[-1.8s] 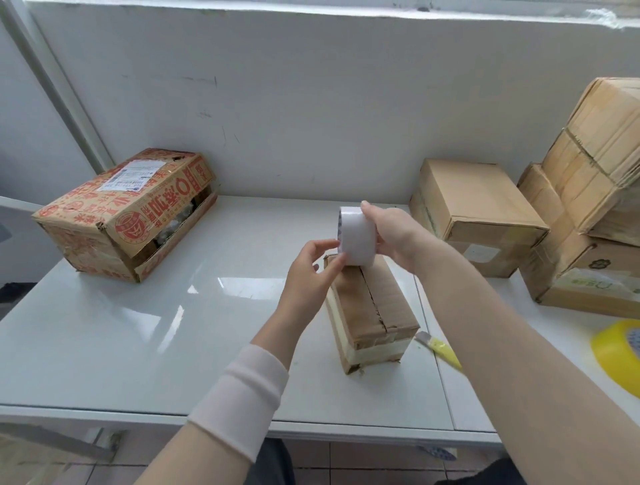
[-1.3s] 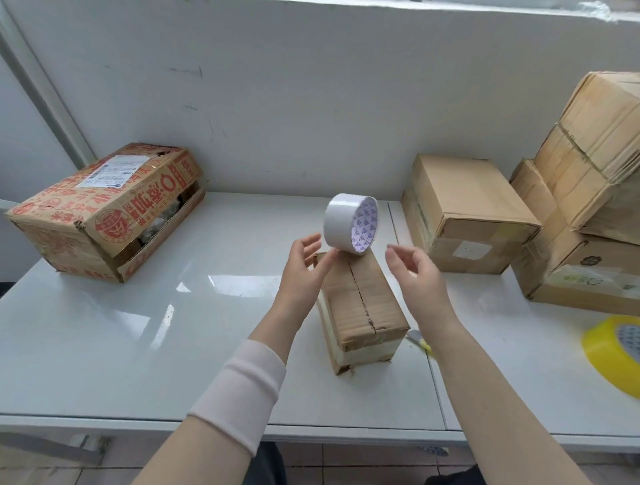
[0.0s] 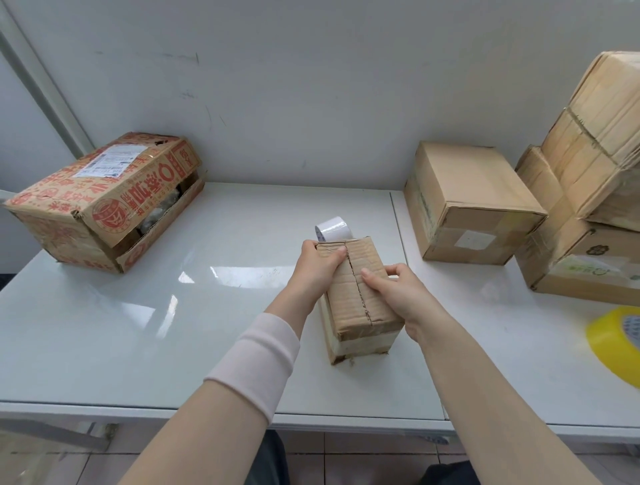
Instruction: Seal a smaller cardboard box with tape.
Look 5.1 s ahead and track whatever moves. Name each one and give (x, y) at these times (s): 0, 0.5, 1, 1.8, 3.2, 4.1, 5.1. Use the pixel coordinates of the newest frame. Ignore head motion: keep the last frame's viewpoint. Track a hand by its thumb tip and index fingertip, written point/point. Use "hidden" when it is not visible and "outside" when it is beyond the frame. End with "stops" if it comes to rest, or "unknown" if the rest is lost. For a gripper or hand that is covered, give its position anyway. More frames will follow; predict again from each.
small brown cardboard box: (358, 300) (359, 300) (361, 299) (364, 308) (369, 302) (370, 301) (372, 337)
white roll of clear tape: (333, 231) (333, 231) (320, 214) (315, 210) (416, 427) (445, 427) hidden
left hand: (342, 244)/(328, 245) (334, 230)/(314, 238) (338, 235)/(338, 255) (316, 233)/(334, 253) (342, 237)/(336, 259) (387, 336)/(399, 283) (344, 245)/(365, 265)
right hand: (359, 268)/(372, 270) (367, 255)/(381, 253) (331, 224)/(344, 243) (347, 230)/(345, 227) (410, 350)/(416, 379) (399, 368)/(397, 368) (405, 288)/(393, 299)

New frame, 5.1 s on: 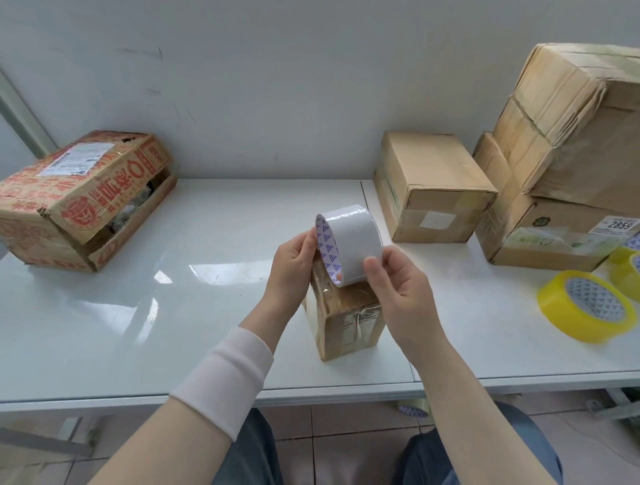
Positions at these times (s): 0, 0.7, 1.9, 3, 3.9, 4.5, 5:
small brown cardboard box: (342, 308) (335, 300) (333, 293) (355, 272) (355, 271) (346, 259) (317, 285)
white roll of clear tape: (349, 245) (386, 313) (331, 232) (391, 386) (463, 309) (452, 292) (452, 298)
left hand: (313, 227)/(333, 244) (316, 224)/(339, 242) (308, 227)/(315, 232) (305, 222)/(317, 228) (372, 286)/(388, 273) (345, 278)/(361, 261) (281, 306)/(276, 291)
right hand: (363, 256)/(356, 269) (380, 323)/(381, 315) (332, 217)/(321, 232) (387, 350)/(384, 374) (446, 308)/(456, 317) (427, 300)/(440, 297) (349, 288)/(347, 263)

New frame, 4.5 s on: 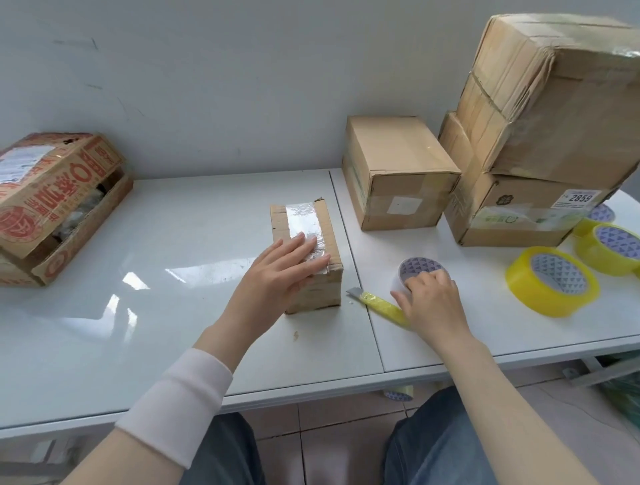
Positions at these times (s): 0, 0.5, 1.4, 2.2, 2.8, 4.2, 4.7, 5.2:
small brown cardboard box: (306, 254) (280, 283) (285, 288) (273, 295) (274, 295) (290, 286) (388, 220) (416, 124)
left hand: (307, 274)/(322, 255) (236, 310)/(234, 293) (244, 334)/(267, 332) (269, 235)/(258, 240) (265, 263)/(236, 235) (257, 266)/(272, 254) (377, 211)/(336, 197) (382, 104)/(403, 116)
right hand: (396, 289)/(410, 284) (311, 284)/(309, 257) (290, 290)/(317, 252) (266, 293)/(290, 259) (270, 311)/(295, 269) (342, 306)/(315, 300) (435, 243)/(425, 231) (452, 123)/(458, 122)

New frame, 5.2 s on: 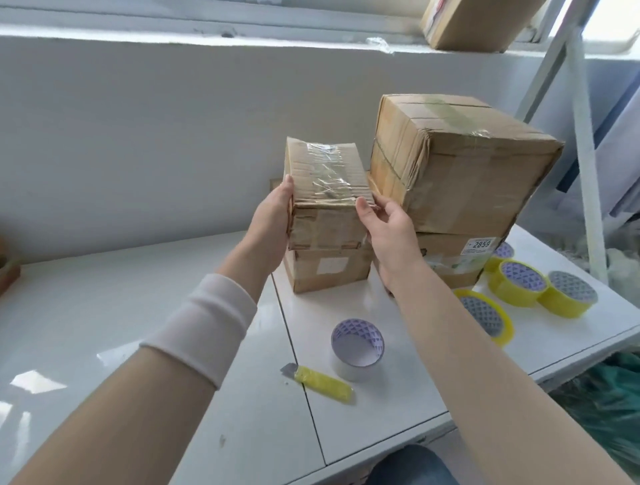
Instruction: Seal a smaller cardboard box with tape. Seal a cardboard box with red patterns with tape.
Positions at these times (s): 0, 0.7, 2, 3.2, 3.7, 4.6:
yellow tape roll: (518, 282) (518, 282) (531, 283) (538, 282) (367, 329) (202, 378)
left hand: (289, 180)/(312, 188) (298, 175)/(316, 190) (538, 294)/(545, 277) (518, 263)/(530, 264) (343, 311)/(343, 298) (118, 366)/(129, 346)
right hand: (356, 195)/(363, 191) (360, 184)/(368, 182) (573, 332)/(579, 309) (576, 299)/(574, 281) (376, 364)/(395, 327) (177, 393)/(195, 364)

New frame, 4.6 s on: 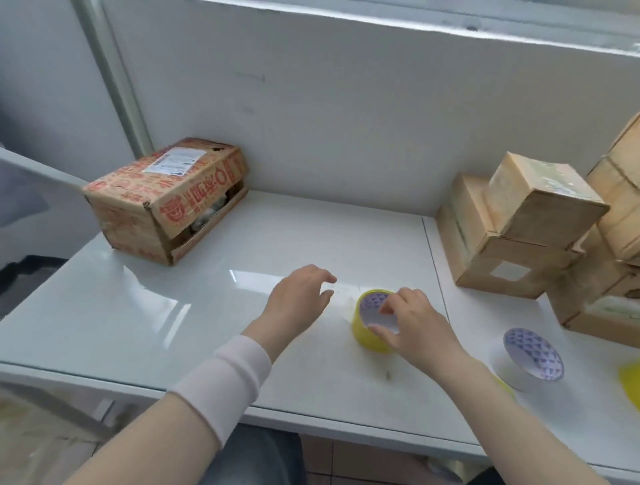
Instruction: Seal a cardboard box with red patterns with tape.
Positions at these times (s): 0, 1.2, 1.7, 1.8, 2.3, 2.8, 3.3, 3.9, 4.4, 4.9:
yellow tape roll: (377, 320) (392, 317) stops
cardboard box with red patterns: (168, 200) (190, 227) (296, 305) (319, 313) (333, 331) (340, 337) (339, 333) (338, 330) (337, 331) (334, 335)
left hand: (330, 282)/(334, 271) (145, 208)/(151, 220) (266, 314)/(250, 289) (294, 327)/(272, 299) (336, 217)/(316, 205) (343, 231)/(318, 227) (352, 222)/(319, 239) (344, 231)/(321, 230) (341, 224)/(322, 225) (407, 264)/(405, 251)
right hand: (367, 321)/(379, 306) (182, 223)/(191, 223) (324, 338)/(315, 322) (352, 352)/(342, 332) (365, 241)/(379, 242) (354, 245)/(341, 249) (356, 241)/(343, 250) (354, 250)/(358, 250) (352, 250)/(358, 250) (427, 301)/(427, 280)

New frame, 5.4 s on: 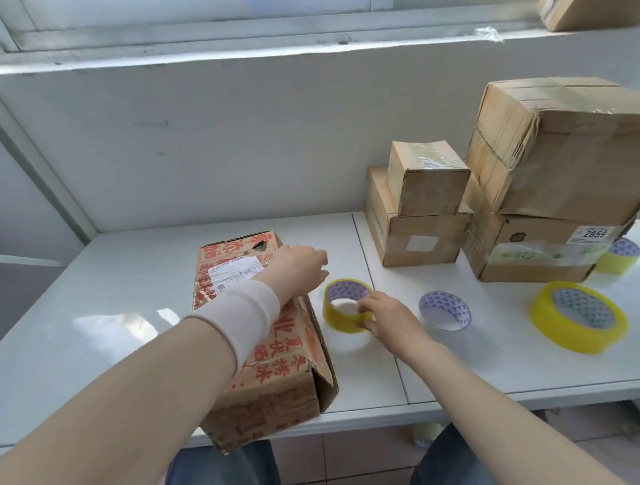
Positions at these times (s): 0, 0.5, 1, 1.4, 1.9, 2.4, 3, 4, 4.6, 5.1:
yellow tape roll: (348, 305) (358, 269) (300, 271) (267, 272) (251, 264) (267, 267) (281, 272) (285, 272) (240, 256) (240, 296)
cardboard box with red patterns: (265, 340) (265, 340) (265, 340) (265, 340) (265, 340) (265, 340) (265, 340) (265, 326) (271, 337) (269, 339)
left hand: (329, 265)/(326, 254) (345, 241)/(344, 244) (291, 225)/(287, 228) (254, 189)/(246, 195) (238, 174)/(231, 178) (248, 185)/(245, 190) (254, 205)/(249, 209) (260, 230)/(258, 235) (269, 227)/(266, 234) (269, 227)/(265, 234)
right hand: (358, 319)/(356, 309) (371, 295)/(371, 287) (311, 285)/(324, 294) (280, 250)/(297, 277) (259, 271)/(265, 274) (259, 259)/(260, 257) (268, 222)/(257, 261) (259, 218)/(252, 254) (244, 261)/(255, 263) (258, 283)/(264, 296)

